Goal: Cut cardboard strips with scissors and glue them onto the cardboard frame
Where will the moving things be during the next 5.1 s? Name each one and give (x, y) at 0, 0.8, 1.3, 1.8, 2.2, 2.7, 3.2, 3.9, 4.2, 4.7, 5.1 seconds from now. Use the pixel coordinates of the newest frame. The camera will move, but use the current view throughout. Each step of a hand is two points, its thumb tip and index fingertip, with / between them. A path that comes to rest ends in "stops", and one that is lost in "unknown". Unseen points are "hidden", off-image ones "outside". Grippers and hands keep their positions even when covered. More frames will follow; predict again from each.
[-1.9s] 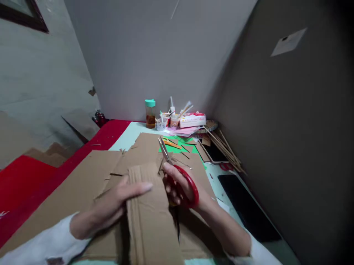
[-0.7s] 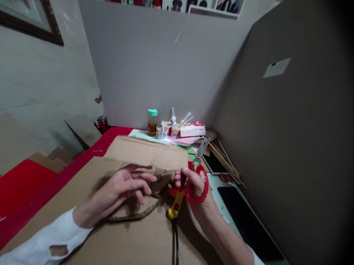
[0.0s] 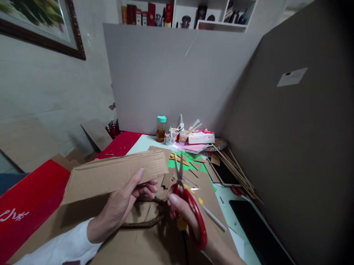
red-handled scissors: hidden (174, 209) (187, 204) (188, 198) (189, 199) (190, 200) (192, 199) (193, 198) (191, 197) (191, 197) (201, 181)
large creased cardboard piece: (116, 175) (120, 185) (135, 173) (140, 171) (140, 175) (138, 176) (135, 181) (135, 184) (134, 185) (139, 179) (150, 153)
small cardboard offcut: hidden hidden hidden hidden hidden hidden hidden (192, 169) (191, 169) (182, 173) (174, 176)
left hand: (148, 170)/(153, 182) (155, 177)/(163, 199) (167, 167)/(178, 194) (175, 164)/(181, 190) (177, 169)/(177, 201) (175, 171)/(175, 201) (178, 174)/(178, 210) (181, 178)/(181, 218) (179, 179)/(179, 219) (179, 183)/(180, 222) (167, 174)/(169, 176)

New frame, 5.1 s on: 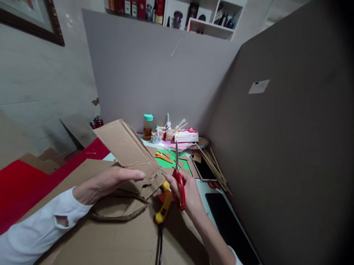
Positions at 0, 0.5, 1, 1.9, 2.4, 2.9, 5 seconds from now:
red-handled scissors: (178, 178) (174, 180) (170, 184) (168, 190) (166, 195) (165, 196) (166, 187)
large creased cardboard piece: (130, 153) (146, 148) (154, 169) (124, 170) (128, 178) (126, 179) (132, 164)
small cardboard offcut: (151, 175) (143, 178) stops
left hand: (146, 173)/(148, 174) (149, 158)/(151, 155) (157, 172)/(157, 174) (138, 154)/(143, 150) (144, 163)/(147, 152) (144, 164)/(147, 154) unknown
right hand: (163, 175)/(173, 186) (160, 177)/(166, 184) (152, 184)/(163, 186) (154, 191)/(166, 196) (150, 195)/(163, 200) (148, 196)/(163, 203) (155, 181)/(162, 199)

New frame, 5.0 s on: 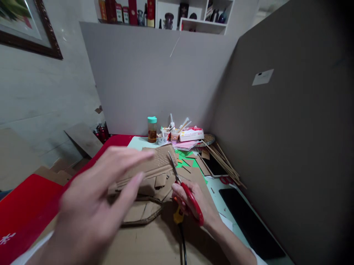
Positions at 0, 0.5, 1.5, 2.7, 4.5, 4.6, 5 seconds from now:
red-handled scissors: (183, 187) (180, 196) (183, 196) (184, 201) (190, 192) (198, 184) (191, 173)
large creased cardboard piece: (145, 168) (141, 178) (140, 185) (145, 197) (144, 201) (135, 190) (119, 154)
small cardboard offcut: hidden hidden hidden (165, 174) hidden (158, 178) (158, 178)
right hand: (170, 183)/(179, 200) (165, 198)/(178, 204) (165, 199)/(187, 207) (162, 199)/(182, 210) (167, 191)/(185, 205) (178, 179)/(189, 195) (192, 179)/(194, 174)

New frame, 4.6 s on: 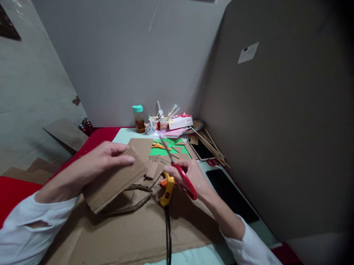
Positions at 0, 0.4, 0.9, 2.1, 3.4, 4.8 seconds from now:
red-handled scissors: (177, 168) (177, 159) (171, 157) (172, 163) stops
large creased cardboard piece: (115, 180) (96, 146) (97, 143) (94, 143) (89, 138) (88, 141)
small cardboard offcut: (152, 171) (152, 171) (152, 171) (143, 172) hidden hidden
small cardboard offcut: (148, 165) (148, 165) (148, 165) (140, 168) hidden hidden
left hand: (138, 159)/(134, 164) (93, 121)/(99, 119) (89, 120)/(91, 116) (89, 117)/(87, 118) (81, 115)/(79, 113) (82, 117)/(83, 115)
right hand: (162, 165)/(174, 180) (180, 164)/(182, 159) (172, 165)/(171, 157) (144, 176)/(142, 169) (213, 213)/(201, 200) (146, 171)/(146, 165)

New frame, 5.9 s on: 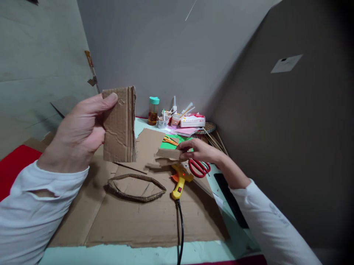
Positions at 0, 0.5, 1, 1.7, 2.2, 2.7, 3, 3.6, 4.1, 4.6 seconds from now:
red-handled scissors: (195, 165) (195, 165) (195, 165) (191, 159) (190, 158) (210, 164) (184, 167) (177, 185) stops
large creased cardboard piece: (119, 124) (124, 131) (129, 143) (157, 135) (154, 139) (137, 142) (139, 148) (143, 152) (150, 153) (149, 152)
long cardboard scrap: (169, 155) (210, 250) hidden hidden hidden hidden hidden hidden hidden hidden
left hand: (122, 95)/(121, 96) (127, 105)/(129, 102) (137, 112)/(132, 107) (171, 139)/(170, 131) (166, 142)/(164, 135) (144, 143)/(140, 133) (145, 145)/(142, 139) (152, 148)/(145, 137) (159, 158)/(159, 154) (161, 161)/(163, 155)
right hand: (177, 158)/(176, 155) (225, 231)/(219, 243) (231, 250)/(212, 237) (184, 137)/(181, 151) (194, 169)/(195, 163) (209, 165)/(211, 159) (176, 178)/(173, 163) (169, 199)/(168, 188) (167, 192)/(170, 187) (167, 192)/(169, 189)

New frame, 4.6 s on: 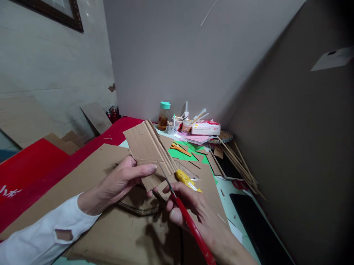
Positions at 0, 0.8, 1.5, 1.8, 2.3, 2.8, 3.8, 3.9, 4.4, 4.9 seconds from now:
red-handled scissors: (178, 203) (182, 202) (183, 202) (183, 201) (181, 205) (182, 206) (185, 213) (184, 214) (182, 213) (184, 220)
large creased cardboard piece: (149, 156) (147, 155) (147, 157) (148, 158) (148, 166) (147, 171) (154, 180) (154, 181) (153, 183) (153, 192)
left hand: (160, 168)/(164, 162) (157, 168)/(162, 159) (159, 172)/(165, 162) (161, 173)/(166, 165) (159, 165)/(160, 149) (159, 169)/(159, 152) (163, 184)/(170, 166) (164, 185)/(171, 167) (160, 172)/(162, 155) (160, 185)/(166, 169)
right hand: (162, 209)/(168, 204) (165, 209)/(169, 202) (173, 204)/(169, 198) (171, 201)/(176, 217) (163, 210)/(166, 203) (167, 203)/(183, 220) (158, 218)/(172, 178) (161, 217)/(172, 180) (159, 212)/(174, 174) (152, 234)/(175, 170)

